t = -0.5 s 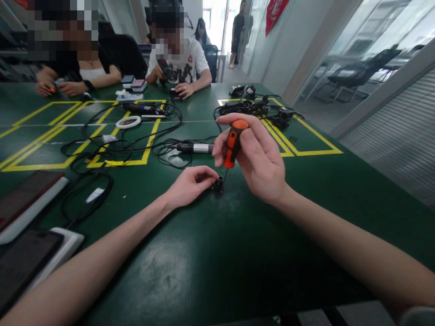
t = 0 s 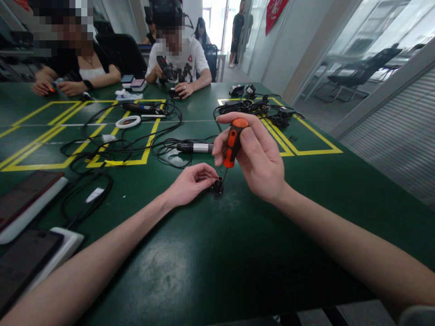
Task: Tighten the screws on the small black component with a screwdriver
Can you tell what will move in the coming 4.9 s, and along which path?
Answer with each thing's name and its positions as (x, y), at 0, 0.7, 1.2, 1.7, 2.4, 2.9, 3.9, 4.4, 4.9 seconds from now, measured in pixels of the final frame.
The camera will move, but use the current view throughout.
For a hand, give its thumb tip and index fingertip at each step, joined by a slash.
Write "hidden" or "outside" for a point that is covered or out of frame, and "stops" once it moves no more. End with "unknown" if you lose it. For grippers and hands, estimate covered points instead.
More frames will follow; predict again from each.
orange and black screwdriver: (232, 149) (231, 149) (231, 149) (232, 148) (238, 138) stops
left hand: (219, 182)/(217, 178) (219, 199)/(220, 186) (225, 198)/(219, 187) (227, 198)/(218, 186) (224, 193)/(218, 179) (223, 194)/(222, 181) (219, 195)/(219, 179) (222, 194)/(221, 180) (222, 195)/(221, 182)
right hand: (244, 128)/(220, 126) (243, 128)/(221, 125) (244, 126)/(219, 124) (245, 124)/(220, 125) (256, 108)/(227, 121) (260, 102)/(229, 131) (267, 96)/(229, 133) (269, 90)/(228, 133) (272, 90)/(228, 133)

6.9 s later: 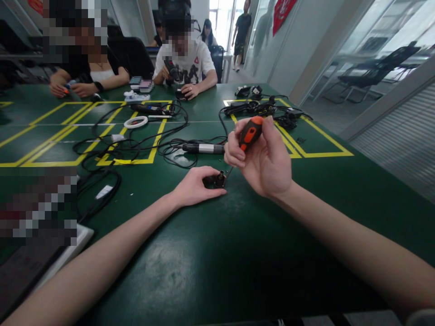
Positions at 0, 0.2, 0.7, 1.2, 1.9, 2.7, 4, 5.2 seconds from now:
left hand: (227, 193)/(224, 181) (227, 193)/(222, 182) (228, 191)/(223, 182) (229, 189)/(224, 183) (227, 190)/(217, 187) (227, 194)/(221, 188) (225, 196)/(229, 188) (225, 195)/(228, 188)
right hand: (275, 94)/(238, 134) (274, 91)/(240, 136) (279, 96)/(236, 136) (269, 102)/(239, 140) (277, 98)/(235, 144) (270, 101)/(228, 146) (270, 98)/(238, 141) (287, 94)/(244, 146)

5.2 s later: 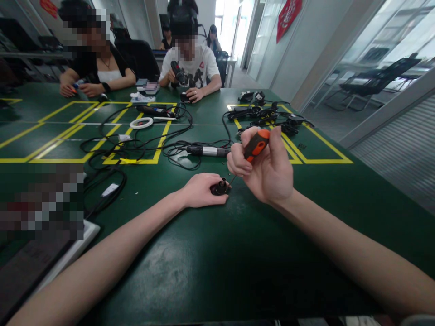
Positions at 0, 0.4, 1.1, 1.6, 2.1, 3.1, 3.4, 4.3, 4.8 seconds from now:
orange and black screwdriver: (252, 150) (253, 149) (254, 143) (253, 142) (257, 146) (254, 146) (252, 155) (255, 165) (255, 162)
left hand: (226, 197)/(230, 191) (228, 199)/(231, 189) (228, 202)/(217, 191) (231, 205)/(223, 192) (232, 202)/(219, 190) (226, 210)/(225, 191) stops
right hand: (292, 105)/(249, 150) (287, 106)/(247, 152) (270, 118)/(251, 146) (272, 113)/(249, 156) (277, 110)/(251, 154) (255, 138)/(249, 149) (242, 166)/(237, 132) (258, 166)/(239, 162) (253, 166)/(229, 149)

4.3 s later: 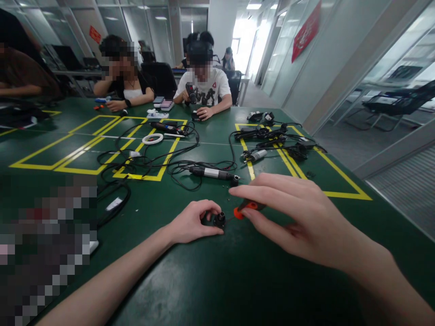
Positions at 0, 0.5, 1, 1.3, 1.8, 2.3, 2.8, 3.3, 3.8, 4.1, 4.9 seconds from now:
orange and black screwdriver: (246, 207) (244, 205) (246, 207) (241, 200) (241, 201) (237, 202) (239, 198) (232, 191) (234, 193) (232, 186) (236, 188)
small black component: (216, 219) (217, 221) (217, 219) (219, 218) (219, 219) (219, 219) (217, 214) (215, 210) stops
left hand: (224, 234)/(222, 217) (224, 235)/(223, 220) (225, 234)/(220, 219) (225, 235)/(224, 216) (226, 235)/(224, 214) (224, 233)/(222, 215) (224, 228)/(223, 212) (221, 221)/(220, 207) (221, 222)/(219, 208) (222, 222)/(219, 209) (208, 216)/(222, 207)
right hand: (248, 208)/(230, 201) (244, 208)/(220, 189) (239, 199)/(222, 185) (243, 198)/(225, 195) (241, 197)/(225, 185) (243, 196)/(227, 195) (243, 190)/(223, 189) (232, 188)/(217, 175) (230, 190)/(217, 180) (228, 183)/(213, 171) (232, 184)/(214, 171)

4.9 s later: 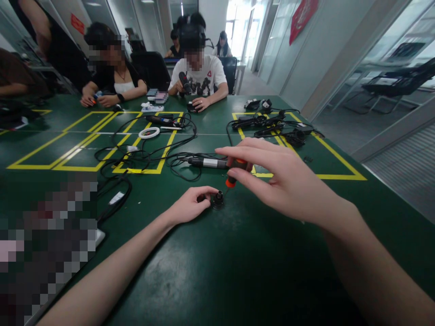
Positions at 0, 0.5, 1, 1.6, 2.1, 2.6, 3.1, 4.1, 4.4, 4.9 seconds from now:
orange and black screwdriver: (235, 173) (234, 177) (232, 179) (231, 177) (231, 176) (235, 172) (234, 170) (238, 168) (246, 171) (245, 171)
left hand: (209, 204)/(222, 196) (215, 205)/(223, 197) (215, 204)/(221, 198) (218, 210)/(220, 198) (218, 205)/(224, 193) (217, 210)/(223, 191) (219, 212)/(221, 196) (220, 209)/(216, 203) (220, 209)/(219, 199) (221, 209)/(222, 193)
right hand: (231, 169)/(212, 158) (225, 181)/(206, 178) (229, 178)/(205, 170) (229, 181)/(215, 174) (233, 175)/(211, 163) (236, 169)/(214, 148) (234, 159)/(230, 161) (245, 140)/(236, 173) (257, 142)/(242, 173) (260, 140)/(240, 173)

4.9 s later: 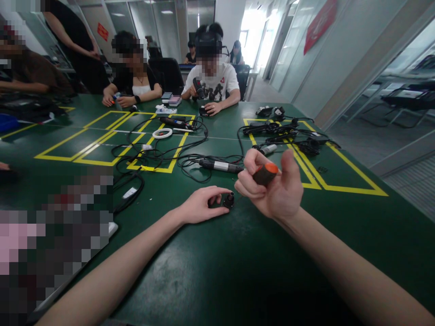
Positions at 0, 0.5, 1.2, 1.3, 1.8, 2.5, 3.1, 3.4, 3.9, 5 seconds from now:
orange and black screwdriver: (263, 175) (259, 171) (254, 168) (254, 168) (255, 173) (258, 173) (258, 176) (260, 173) (253, 173) (252, 170)
right hand: (282, 144)/(257, 177) (276, 139)/(256, 183) (263, 145)/(249, 176) (262, 145)/(249, 177) (266, 146)/(251, 175) (269, 142)/(253, 181) (270, 151)/(256, 175) (274, 139)/(253, 183) (264, 150)/(247, 177) (265, 152)/(248, 172)

